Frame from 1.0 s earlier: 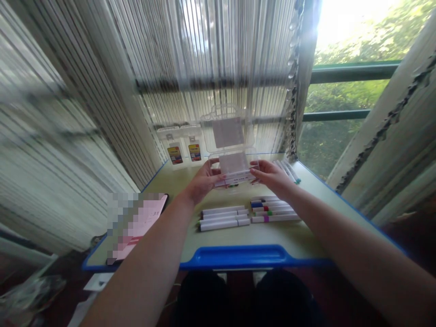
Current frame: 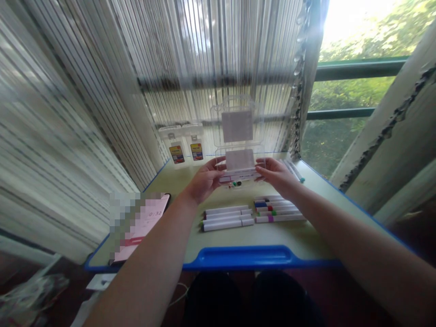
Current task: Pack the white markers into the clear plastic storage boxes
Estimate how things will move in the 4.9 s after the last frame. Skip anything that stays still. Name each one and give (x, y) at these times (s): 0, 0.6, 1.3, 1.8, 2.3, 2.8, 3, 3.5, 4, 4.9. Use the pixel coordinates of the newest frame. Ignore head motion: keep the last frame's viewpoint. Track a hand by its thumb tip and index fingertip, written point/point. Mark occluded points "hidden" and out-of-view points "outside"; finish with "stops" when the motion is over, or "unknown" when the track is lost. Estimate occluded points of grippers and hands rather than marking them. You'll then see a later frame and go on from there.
clear plastic storage box with hinged lid: (239, 152) (238, 151) (229, 155) (227, 155) (224, 154) (228, 157) (230, 155) (228, 156) stops
white marker with green band: (271, 197) (271, 197) (271, 197) (262, 195) (264, 161) (257, 163) (254, 159) (280, 151) (271, 155) (269, 161)
left hand: (226, 174)/(229, 159) (228, 173)/(226, 159) (209, 152)/(218, 156) (208, 154)/(215, 158) (203, 154)/(212, 157) (207, 155)/(217, 158) stops
right hand: (254, 168)/(257, 163) (255, 167)/(256, 162) (257, 174)/(257, 184) (262, 196)/(259, 196) (265, 165)/(259, 166) (258, 169)/(251, 162) (261, 166)/(251, 160) (267, 156)/(277, 146) (272, 152)/(279, 141) (266, 157)/(276, 147)

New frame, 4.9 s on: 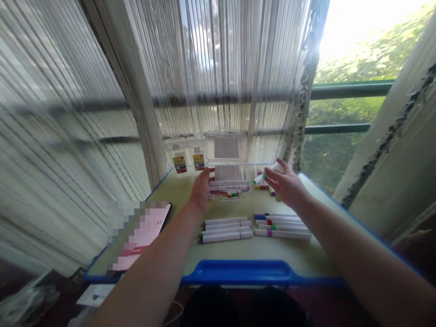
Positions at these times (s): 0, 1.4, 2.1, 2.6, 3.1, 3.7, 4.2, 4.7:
white marker with green band: (268, 174) (246, 175) (236, 180) (238, 180) (231, 173) (235, 179) stops
left hand: (208, 166)/(217, 169) (209, 165)/(217, 169) (221, 169)/(223, 171) (230, 177)/(226, 170) (219, 174)/(217, 166) (222, 177)/(222, 169) (224, 179)/(223, 169) (226, 177)/(224, 169)
right hand: (265, 169)/(275, 159) (257, 176)/(256, 172) (251, 182)/(248, 179) (252, 180)/(249, 180) (255, 173)/(254, 172) (250, 179)/(252, 182) (252, 178)/(253, 180) (254, 177)/(256, 182)

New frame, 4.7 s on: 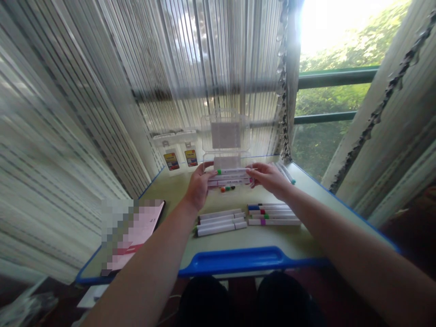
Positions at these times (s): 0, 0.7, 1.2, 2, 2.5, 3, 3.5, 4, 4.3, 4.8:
white marker with green band: (229, 171) (227, 171) (227, 174) (229, 177) stops
white marker with black band: (267, 204) (262, 200) (256, 192) (250, 170) (239, 172) (239, 172) (235, 173) (232, 170) stops
left hand: (218, 172)/(216, 163) (216, 172)/(214, 164) (214, 174)/(212, 167) (214, 176)/(215, 169) (219, 172)/(219, 170) (219, 169)/(219, 170) (223, 171)/(222, 171) (220, 170)/(218, 168) stops
right hand: (245, 169)/(248, 175) (262, 202)/(259, 200) (261, 196)/(258, 196) (250, 175)/(246, 171) (247, 177)/(242, 174) (245, 174)/(243, 168) (240, 177)/(239, 178) (248, 171)/(244, 165) (251, 171)/(248, 170) (249, 169)/(250, 161)

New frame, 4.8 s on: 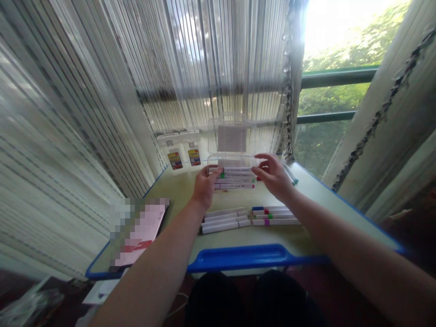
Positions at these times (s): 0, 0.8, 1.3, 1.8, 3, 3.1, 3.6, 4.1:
white marker with black band: (234, 170) (235, 171) (232, 172) (232, 176) (232, 174) (231, 175) (231, 176) (236, 179)
white marker with blue cap: (270, 208) (270, 208) (270, 208) (270, 208) (265, 201) (265, 199) (272, 164) (239, 173)
left hand: (223, 168)/(220, 168) (225, 169)/(221, 170) (222, 170)/(219, 171) (222, 172)/(218, 178) (219, 171)/(215, 177) (218, 171)/(214, 177) (218, 172)/(216, 178) (223, 171)/(223, 176)
right hand: (252, 168)/(253, 161) (249, 172)/(250, 162) (249, 171)/(251, 169) (249, 171)/(249, 170) (270, 201)/(264, 199) (272, 200)/(267, 199) (275, 168)/(271, 166) (256, 180)/(243, 171)

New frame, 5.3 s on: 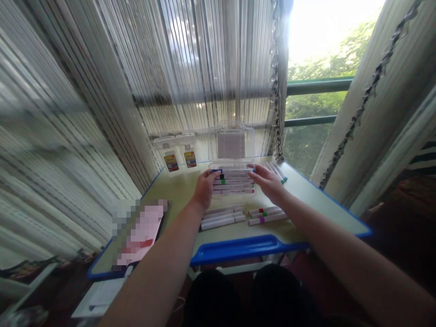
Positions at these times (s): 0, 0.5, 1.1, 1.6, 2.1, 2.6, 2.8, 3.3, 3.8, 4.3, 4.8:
clear plastic storage box with hinged lid: (232, 165) (233, 166) (233, 167) (231, 166) (232, 166) (233, 167) (234, 166) (231, 167) (231, 166) (230, 166) (214, 162)
white marker with green band: (233, 182) (234, 181) (234, 182) (232, 181) (232, 181) (234, 182) (235, 182) (232, 183) (232, 182) (230, 181) (220, 173)
white marker with black band: (232, 176) (233, 176) (234, 178) (232, 177) (232, 177) (234, 177) (235, 177) (232, 178) (232, 177) (230, 177) (218, 168)
white marker with blue cap: (232, 172) (233, 171) (233, 172) (231, 171) (232, 172) (234, 172) (234, 171) (232, 172) (232, 172) (230, 172) (217, 164)
left hand: (221, 172)/(220, 174) (219, 171)/(220, 174) (218, 168)/(221, 174) (216, 168)/(219, 174) (217, 167)/(221, 174) (221, 170)/(219, 176) (221, 169)/(221, 176) (219, 170)/(219, 176) (218, 170)/(219, 175) (218, 168)/(219, 173) (206, 167)/(207, 169)
right hand: (250, 171)/(246, 167) (251, 172)/(248, 167) (250, 172)/(248, 169) (250, 174)/(246, 168) (251, 173)/(248, 172) (251, 171)/(250, 172) (250, 172)/(249, 173) (249, 175)/(246, 175) (249, 174)/(245, 173) (249, 177)/(247, 177) (240, 202)/(241, 203)

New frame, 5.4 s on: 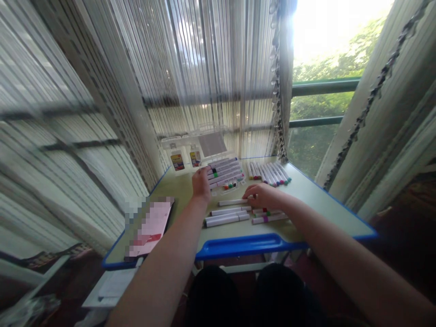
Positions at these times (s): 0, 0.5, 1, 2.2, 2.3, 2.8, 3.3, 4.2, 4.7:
clear plastic storage box with hinged lid: (219, 162) (220, 163) (230, 166) (230, 165) (230, 165) (230, 164) (228, 164) (232, 167) (238, 168)
white marker with green band: (224, 173) (224, 174) (233, 180) (232, 178) (232, 178) (232, 177) (230, 177) (233, 181) (238, 183)
white marker with black band: (223, 168) (223, 169) (232, 175) (232, 174) (232, 174) (231, 172) (230, 172) (233, 176) (238, 178)
white marker with blue cap: (222, 163) (222, 164) (232, 171) (232, 168) (232, 168) (232, 168) (230, 167) (233, 172) (238, 174)
white marker with beige band: (234, 202) (264, 169) (248, 174) (272, 184) (270, 185) (266, 192) (261, 188) (260, 166) (251, 170)
left hand: (209, 165)/(211, 169) (210, 166)/(212, 170) (220, 168)/(222, 173) unknown
right hand: (249, 200)/(243, 201) (268, 173)/(265, 177) (260, 169)/(258, 173) (266, 168)/(264, 162) (261, 174)/(258, 168) (258, 185)/(252, 184) (263, 189)/(258, 190) (263, 172)/(260, 169) (253, 178)/(254, 176)

